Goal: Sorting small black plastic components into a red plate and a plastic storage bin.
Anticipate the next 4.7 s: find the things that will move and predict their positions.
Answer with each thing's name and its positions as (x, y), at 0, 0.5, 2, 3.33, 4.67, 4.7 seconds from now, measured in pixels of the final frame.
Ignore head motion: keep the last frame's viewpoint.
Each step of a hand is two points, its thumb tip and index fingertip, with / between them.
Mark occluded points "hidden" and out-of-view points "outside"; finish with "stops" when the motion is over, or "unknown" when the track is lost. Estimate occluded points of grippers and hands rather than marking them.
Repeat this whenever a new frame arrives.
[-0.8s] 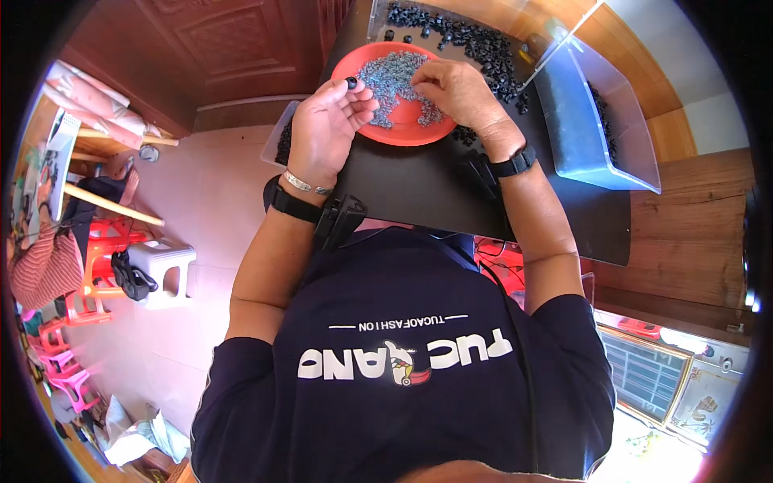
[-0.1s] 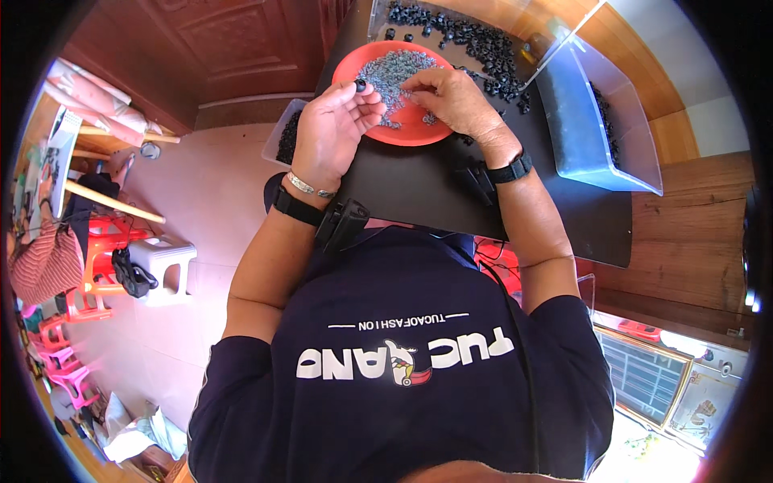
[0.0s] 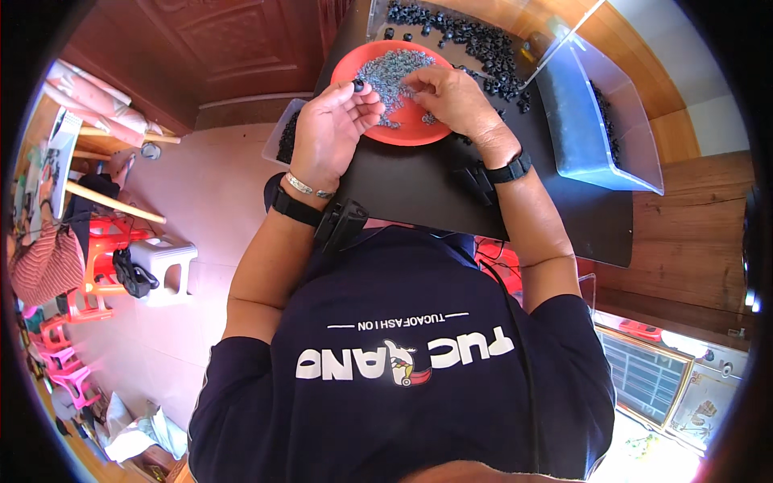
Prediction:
black plastic cylindrical housing: (359, 86) (359, 85) (386, 90) (375, 86) (419, 102) (419, 102)
right hand: (420, 95)/(410, 82) (395, 115)/(389, 107) (390, 99)/(393, 84) (495, 104)/(491, 99) (438, 88)/(424, 81) (438, 88)/(425, 82)

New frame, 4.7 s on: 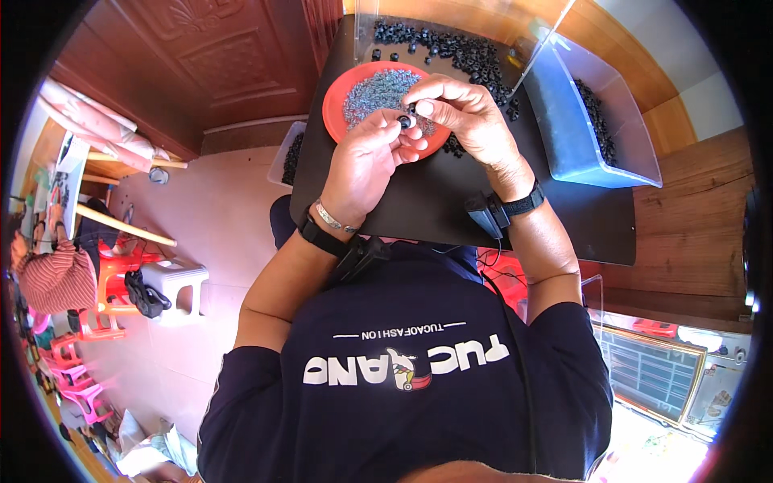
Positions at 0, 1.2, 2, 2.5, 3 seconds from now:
black plastic cylindrical housing: (403, 121) (405, 118) (402, 121) (399, 124) (428, 107)
right hand: (420, 106)/(407, 101) (406, 131)/(400, 102) (403, 133)/(398, 106) (399, 134)/(395, 111) (431, 115)/(433, 92)

